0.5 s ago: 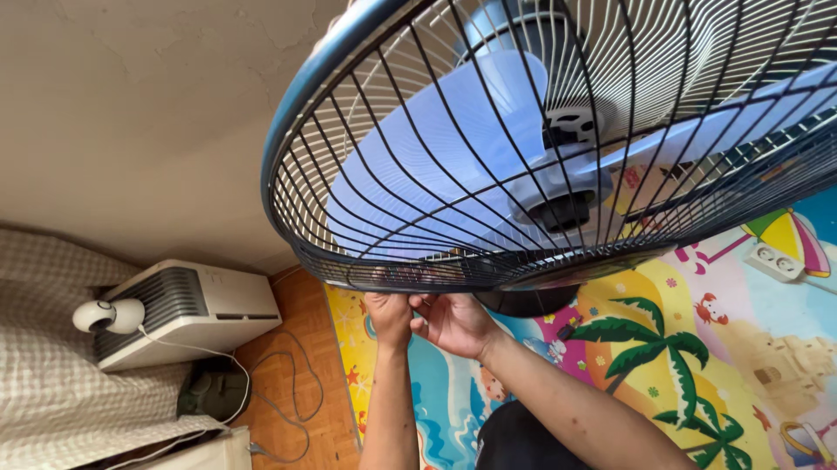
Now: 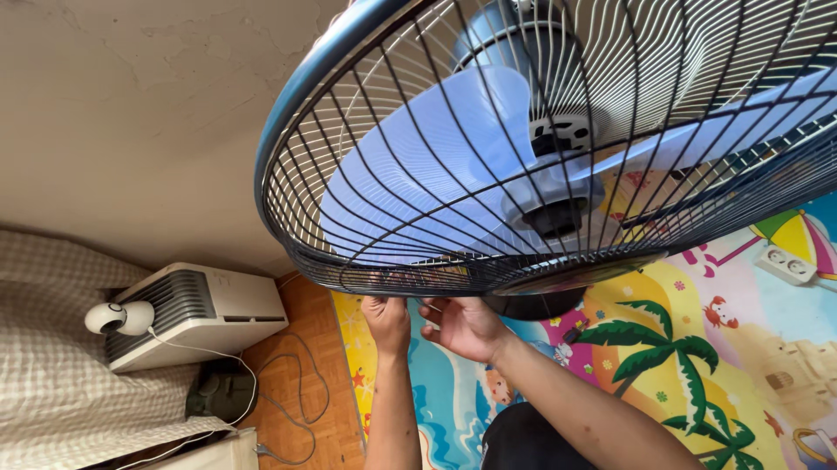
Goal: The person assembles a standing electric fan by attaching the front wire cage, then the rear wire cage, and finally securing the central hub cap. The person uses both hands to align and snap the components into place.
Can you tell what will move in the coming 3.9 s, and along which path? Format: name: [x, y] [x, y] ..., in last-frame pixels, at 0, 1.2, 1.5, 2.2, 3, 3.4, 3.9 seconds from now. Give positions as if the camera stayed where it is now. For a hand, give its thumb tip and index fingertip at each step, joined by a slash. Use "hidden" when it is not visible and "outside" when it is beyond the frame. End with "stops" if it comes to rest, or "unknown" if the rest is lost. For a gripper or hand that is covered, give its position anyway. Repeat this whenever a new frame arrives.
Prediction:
black front wire fan cage: [556, 202] [552, 197] [508, 206] [581, 222] [607, 209] [607, 209] [611, 224]
left hand: [398, 282]/[405, 285] [328, 283]/[321, 274] [320, 289]/[315, 279] [316, 300]/[323, 279] [504, 315]/[494, 294] [407, 301]/[395, 281] [385, 308]/[381, 261]
right hand: [448, 285]/[435, 293] outside outside/[822, 135] outside/[834, 161] [789, 266]/[762, 253] outside/[814, 200] [821, 210]/[777, 183]

